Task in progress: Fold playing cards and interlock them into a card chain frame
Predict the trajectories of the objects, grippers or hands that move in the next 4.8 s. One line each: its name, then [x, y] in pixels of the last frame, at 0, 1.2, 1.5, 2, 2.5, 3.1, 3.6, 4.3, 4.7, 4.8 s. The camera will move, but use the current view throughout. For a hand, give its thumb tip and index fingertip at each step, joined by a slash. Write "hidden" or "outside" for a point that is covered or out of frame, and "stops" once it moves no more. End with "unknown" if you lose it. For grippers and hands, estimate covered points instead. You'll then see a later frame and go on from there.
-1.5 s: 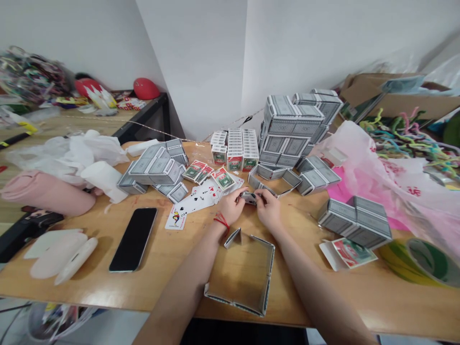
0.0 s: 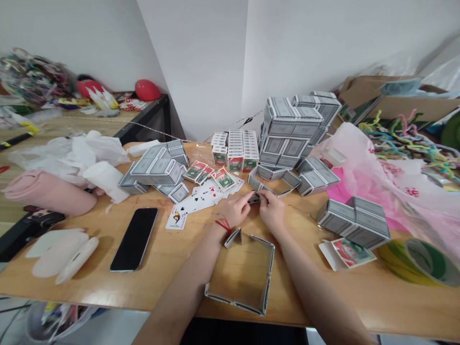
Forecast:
folded playing card: [254, 198] [250, 195] [249, 197] [247, 197] [249, 197] [248, 196] [247, 193] [249, 195] [253, 201] [252, 201]
left hand: [246, 203]/[255, 193] [243, 196]/[245, 186] [243, 195]/[246, 188] [240, 195]/[246, 188] [242, 195]/[243, 185] [242, 193]/[242, 189] [239, 190]/[238, 188] [244, 194]/[243, 187] [246, 198]/[252, 190] [246, 198]/[251, 191]
right hand: [263, 196]/[256, 194] [257, 196]/[256, 191] [256, 196]/[253, 192] [254, 199]/[251, 197] [254, 194]/[254, 195] [254, 194]/[254, 191] [258, 194]/[256, 193] [256, 196]/[256, 196] stops

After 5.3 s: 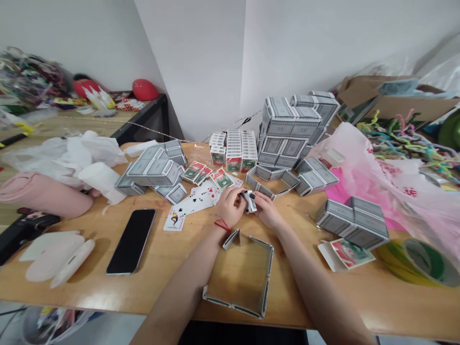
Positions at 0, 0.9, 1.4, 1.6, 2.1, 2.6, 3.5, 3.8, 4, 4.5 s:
folded playing card: [250, 201] [249, 199] [252, 199] [254, 199] [259, 198] [255, 196] [253, 197] stops
folded playing card: hidden [220, 195] [237, 193] [239, 195] [245, 197] stops
left hand: [242, 197]/[246, 191] [224, 194]/[225, 193] [239, 201]/[239, 186] [244, 205]/[245, 185] [253, 211]/[251, 188] [249, 207]/[246, 188] stops
right hand: [252, 197]/[251, 199] [256, 195]/[251, 196] [259, 197]/[253, 194] [261, 194]/[254, 193] [265, 192]/[260, 192] [259, 192]/[258, 196] [255, 194]/[258, 199] stops

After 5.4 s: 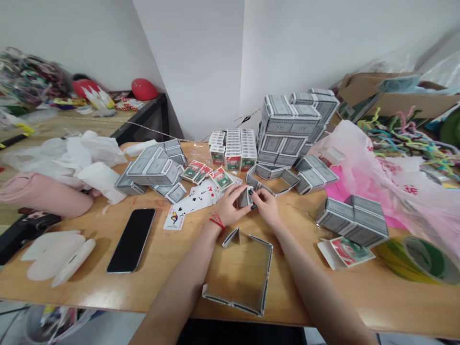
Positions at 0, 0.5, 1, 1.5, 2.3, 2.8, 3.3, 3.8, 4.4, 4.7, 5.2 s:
right hand: [251, 193]/[255, 200] [251, 193]/[255, 201] [252, 194]/[256, 200] [252, 195]/[255, 200] [252, 195]/[249, 188] [252, 195]/[248, 190] [252, 195]/[251, 188] [251, 196]/[248, 193] stops

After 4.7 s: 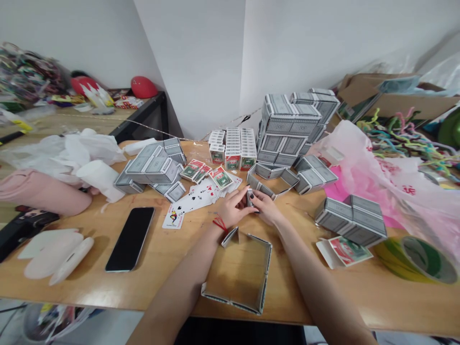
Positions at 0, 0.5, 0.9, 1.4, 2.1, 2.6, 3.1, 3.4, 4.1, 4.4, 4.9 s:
left hand: [257, 211]/[250, 187] [255, 211]/[250, 188] [247, 196]/[248, 182] [245, 193]/[248, 182] [245, 196]/[247, 182] [244, 200]/[245, 186] [246, 207]/[247, 185] [246, 207]/[246, 185] [246, 203]/[250, 186] [250, 205]/[251, 187] [251, 205]/[251, 187]
right hand: [250, 196]/[246, 195] [251, 198]/[247, 193] [249, 198]/[248, 189] [247, 201]/[248, 187] [245, 200]/[252, 183] [250, 195]/[252, 183] [252, 197]/[251, 184] [251, 198]/[250, 183] [250, 195]/[249, 186] [248, 196]/[246, 188] [254, 192]/[249, 195]

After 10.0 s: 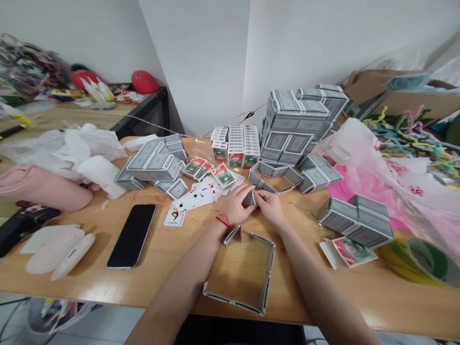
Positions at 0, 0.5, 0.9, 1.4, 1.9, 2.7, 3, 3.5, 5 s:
left hand: [254, 206]/[256, 187] [254, 206]/[255, 187] [251, 202]/[252, 184] [249, 202]/[252, 185] [251, 203]/[252, 184] [243, 191]/[244, 183] [245, 194]/[245, 188] [247, 193]/[246, 200] [248, 189]/[245, 201]
right hand: [253, 195]/[251, 201] [253, 196]/[252, 202] [253, 195]/[249, 199] [249, 199]/[245, 197] [248, 199]/[247, 197] [248, 199]/[253, 183] [251, 198]/[251, 188] [260, 188]/[258, 195] [253, 191]/[251, 208]

